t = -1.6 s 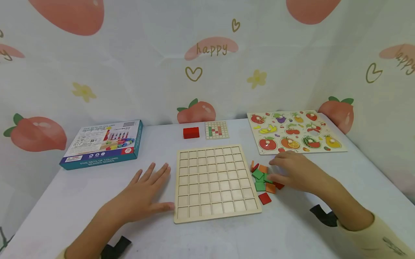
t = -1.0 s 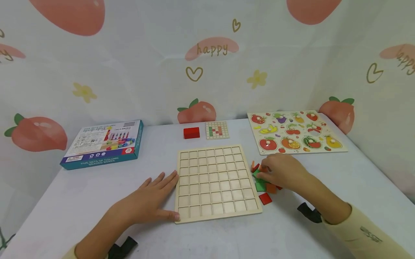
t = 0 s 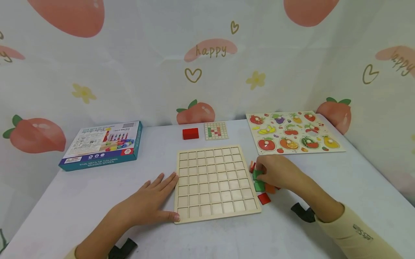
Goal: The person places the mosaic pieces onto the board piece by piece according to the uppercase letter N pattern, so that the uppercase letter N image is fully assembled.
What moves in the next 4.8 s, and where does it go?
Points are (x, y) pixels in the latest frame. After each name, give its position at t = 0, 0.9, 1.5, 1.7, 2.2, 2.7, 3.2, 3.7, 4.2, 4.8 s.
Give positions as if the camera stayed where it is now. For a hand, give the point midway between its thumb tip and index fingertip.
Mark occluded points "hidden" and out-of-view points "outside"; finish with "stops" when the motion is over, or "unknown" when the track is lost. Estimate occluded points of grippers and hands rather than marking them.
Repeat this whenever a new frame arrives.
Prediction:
green square tile: (256, 173) (246, 171) (229, 167) (225, 165) (212, 165) (197, 166) (193, 170) stops
right hand: (256, 178) (246, 169) (229, 165) (224, 163) (210, 164) (196, 166) (191, 170) (191, 171) (200, 172) (251, 180)

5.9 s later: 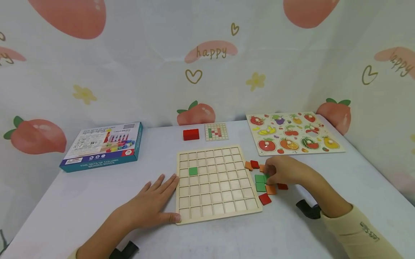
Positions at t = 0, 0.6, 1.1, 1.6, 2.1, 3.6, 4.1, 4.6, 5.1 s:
green square tile: (267, 179) (266, 177) (258, 173) (241, 169) (222, 169) (193, 181) stops
right hand: (264, 182) (264, 178) (258, 172) (241, 169) (221, 170) (193, 179) (193, 180) (215, 172) (254, 185)

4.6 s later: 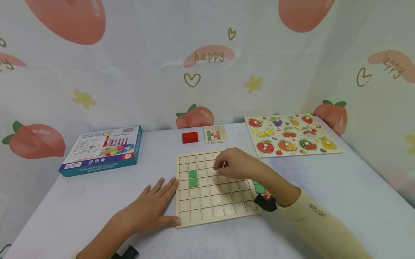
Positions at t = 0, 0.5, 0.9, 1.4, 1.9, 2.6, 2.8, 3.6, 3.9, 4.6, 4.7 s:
green square tile: (257, 180) (257, 180) (258, 180) (257, 180) (253, 176) (241, 177) (235, 178) (206, 184) (196, 189) (193, 193) (194, 193)
right hand: (215, 174) (253, 186) (253, 187) (254, 183) (250, 176) (238, 178) (234, 179) (203, 184) (194, 188) (192, 194) (192, 195)

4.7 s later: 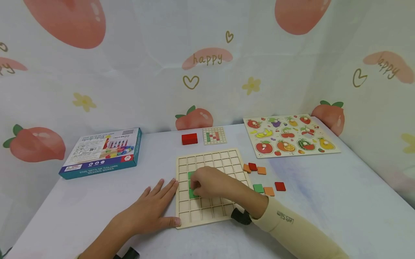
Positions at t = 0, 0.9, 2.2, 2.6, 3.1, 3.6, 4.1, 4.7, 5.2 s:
green square tile: (258, 188) (258, 188) (257, 188) (252, 184) (237, 186) (220, 190) (200, 199) (194, 204) (195, 203)
right hand: (192, 195) (252, 191) (254, 189) (251, 186) (234, 187) (216, 191) (197, 199) (192, 203) (207, 196)

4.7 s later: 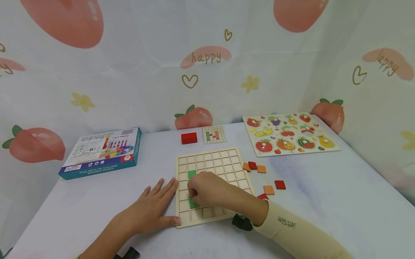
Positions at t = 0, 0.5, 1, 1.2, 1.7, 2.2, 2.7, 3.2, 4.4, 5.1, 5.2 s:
red square tile: (252, 165) (252, 165) (252, 165) (254, 165) (255, 165) (256, 166) (256, 165) (242, 166) (202, 179) stops
right hand: (192, 202) (207, 195) (244, 168) (248, 171) (252, 171) (252, 170) (254, 167) (240, 166) (199, 178) (199, 177) (200, 174)

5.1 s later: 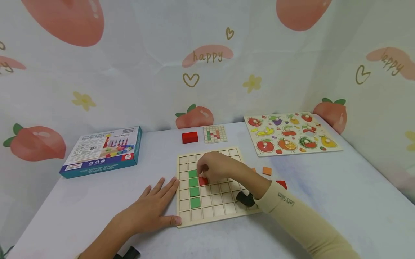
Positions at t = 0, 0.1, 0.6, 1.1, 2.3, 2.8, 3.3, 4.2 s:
red square tile: (265, 199) (265, 199) (265, 199) (264, 199) (265, 201) (255, 192) (237, 186) (215, 183)
right hand: (200, 177) (201, 174) (247, 173) (263, 202) (262, 202) (253, 192) (235, 186) (213, 183)

